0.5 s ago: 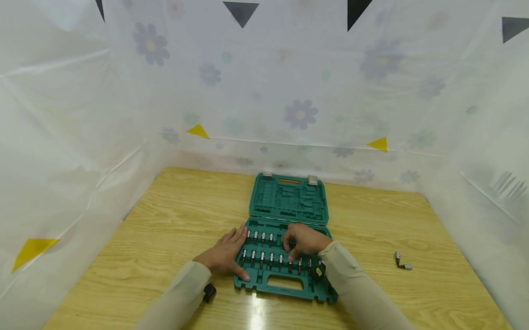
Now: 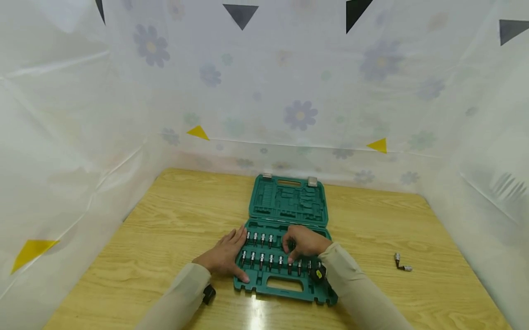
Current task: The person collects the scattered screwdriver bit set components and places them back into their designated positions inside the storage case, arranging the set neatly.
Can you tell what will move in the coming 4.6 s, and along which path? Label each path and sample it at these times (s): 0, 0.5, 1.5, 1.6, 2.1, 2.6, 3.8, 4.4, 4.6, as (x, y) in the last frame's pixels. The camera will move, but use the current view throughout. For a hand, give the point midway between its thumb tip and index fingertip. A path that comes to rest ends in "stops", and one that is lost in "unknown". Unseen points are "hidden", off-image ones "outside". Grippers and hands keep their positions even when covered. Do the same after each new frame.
right hand: (290, 259) (289, 259) (290, 259) (290, 259) (290, 259) (289, 259) (309, 249) (322, 244) (326, 242)

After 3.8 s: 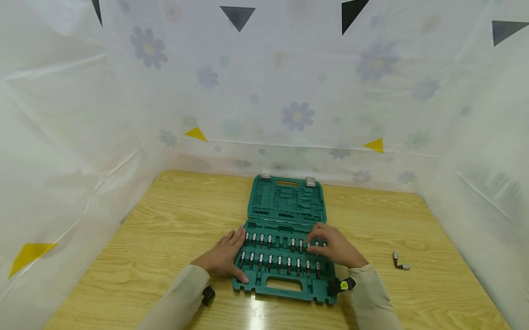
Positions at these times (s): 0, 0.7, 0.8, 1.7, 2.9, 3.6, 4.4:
right hand: (308, 248) (321, 243) (325, 241) (350, 237) (378, 239) (391, 249) (404, 261)

